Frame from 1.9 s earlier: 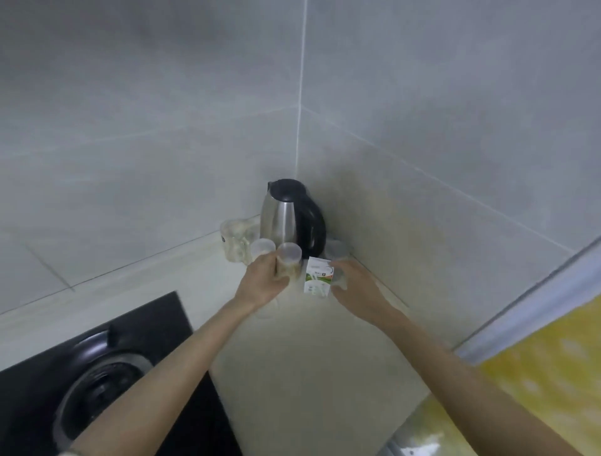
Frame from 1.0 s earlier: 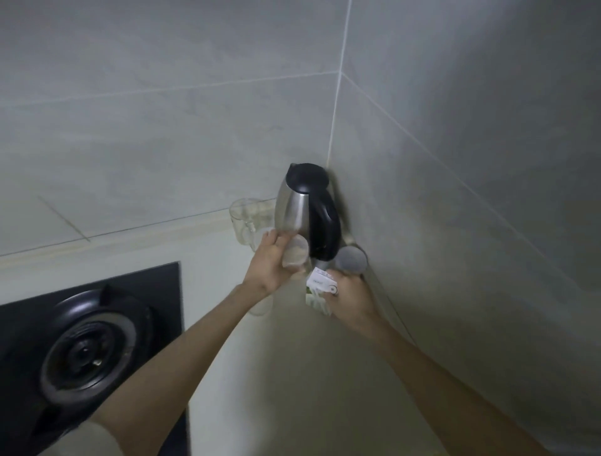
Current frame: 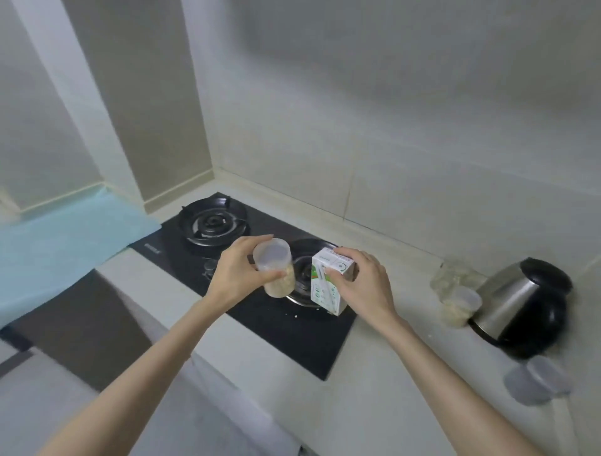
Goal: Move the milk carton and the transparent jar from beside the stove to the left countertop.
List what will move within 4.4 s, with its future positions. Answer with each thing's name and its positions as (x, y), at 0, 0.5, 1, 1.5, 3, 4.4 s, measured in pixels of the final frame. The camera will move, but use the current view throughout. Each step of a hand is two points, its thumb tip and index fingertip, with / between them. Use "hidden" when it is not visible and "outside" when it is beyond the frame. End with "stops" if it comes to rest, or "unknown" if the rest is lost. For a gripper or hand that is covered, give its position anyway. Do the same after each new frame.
white and green milk carton: (331, 280) (37, 303) outside outside hidden hidden
transparent lidded jar of oats: (275, 267) outside outside outside hidden hidden
left hand: (285, 272)/(274, 235) outside outside outside unknown
right hand: (328, 269)/(333, 251) (50, 286)/(69, 263) outside outside unknown

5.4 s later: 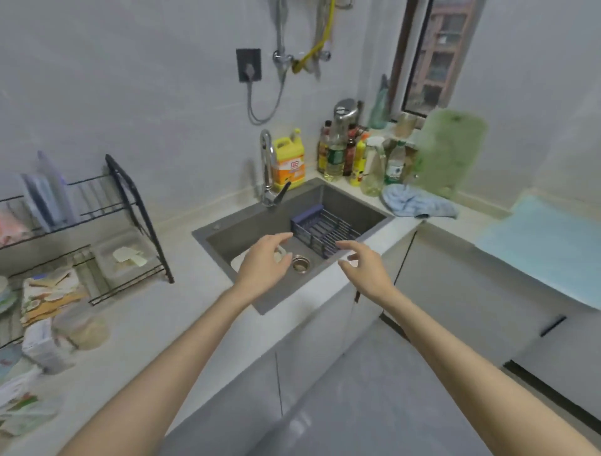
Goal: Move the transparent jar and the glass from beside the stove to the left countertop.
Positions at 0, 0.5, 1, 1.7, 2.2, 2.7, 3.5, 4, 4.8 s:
left hand: (290, 253)/(293, 232) (504, 233)/(508, 215) outside outside outside outside outside outside outside
right hand: (341, 261)/(337, 242) (562, 266)/(560, 246) outside outside outside outside outside outside outside

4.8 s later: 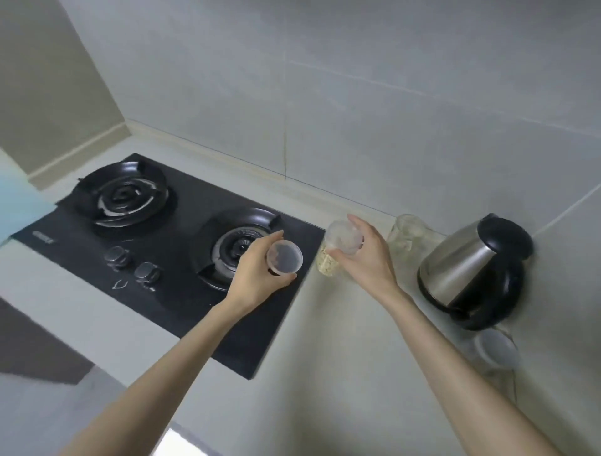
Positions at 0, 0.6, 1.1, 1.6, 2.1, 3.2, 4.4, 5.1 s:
transparent lidded jar of oats: (338, 246) outside outside hidden hidden hidden hidden hidden
round clear plastic lid: (285, 258) outside hidden hidden hidden hidden hidden hidden
left hand: (296, 276)/(282, 233) outside unknown
right hand: (328, 250)/(348, 216) outside outside unknown

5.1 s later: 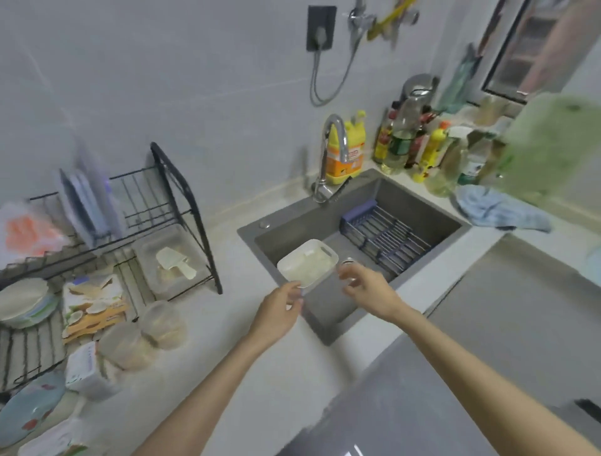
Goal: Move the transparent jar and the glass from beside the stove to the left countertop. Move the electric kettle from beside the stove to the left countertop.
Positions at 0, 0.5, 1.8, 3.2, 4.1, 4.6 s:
left hand: (299, 299)/(302, 283) (563, 281)/(566, 263) outside unknown
right hand: (346, 289)/(337, 274) outside unknown

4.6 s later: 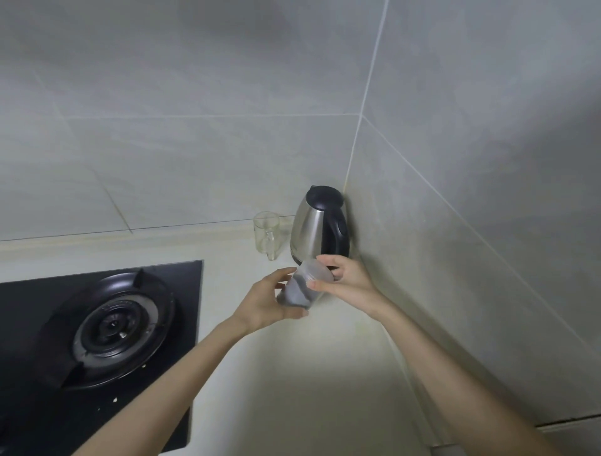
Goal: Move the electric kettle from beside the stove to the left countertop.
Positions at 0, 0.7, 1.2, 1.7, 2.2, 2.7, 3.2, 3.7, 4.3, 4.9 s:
translucent jar with dark contents: (305, 284) (224, 268) (200, 270) (144, 297) outside hidden hidden hidden hidden hidden
clear glass mug: (268, 234) (268, 234) (268, 234) (227, 245) outside hidden hidden hidden hidden hidden
left hand: (307, 313)/(297, 270) (233, 279)/(213, 257) (211, 279)/(189, 261) (159, 305)/(126, 290) outside unknown
right hand: (307, 283)/(316, 257) (276, 249)/(276, 243) (265, 236)/(262, 242) (229, 239)/(225, 243) outside unknown

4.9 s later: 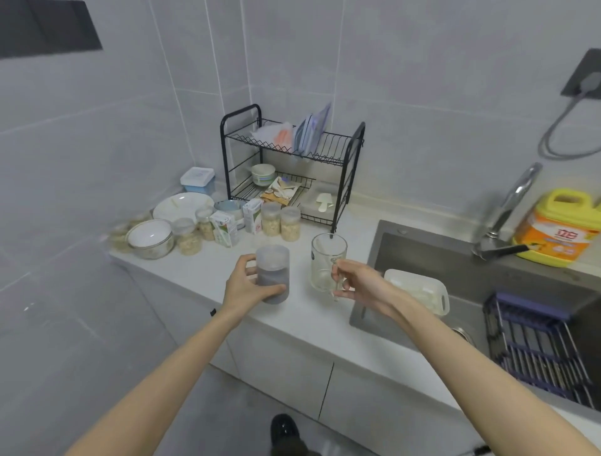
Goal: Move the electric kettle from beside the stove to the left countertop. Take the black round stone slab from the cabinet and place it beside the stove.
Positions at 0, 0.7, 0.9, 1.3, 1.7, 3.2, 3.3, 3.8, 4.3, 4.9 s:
translucent jar with dark contents: (272, 274) (279, 234) (280, 235) (280, 232) (278, 231) hidden hidden hidden hidden hidden
clear glass mug: (328, 262) (310, 225) (308, 221) (307, 219) (306, 222) hidden hidden hidden hidden hidden
left hand: (285, 287)/(262, 258) (287, 243)/(274, 229) (286, 246)/(274, 229) (286, 244)/(276, 221) (273, 246)/(270, 237) unknown
right hand: (335, 263)/(333, 272) (314, 234)/(313, 236) (313, 229)/(311, 232) (312, 227)/(308, 230) (322, 242)/(321, 243) unknown

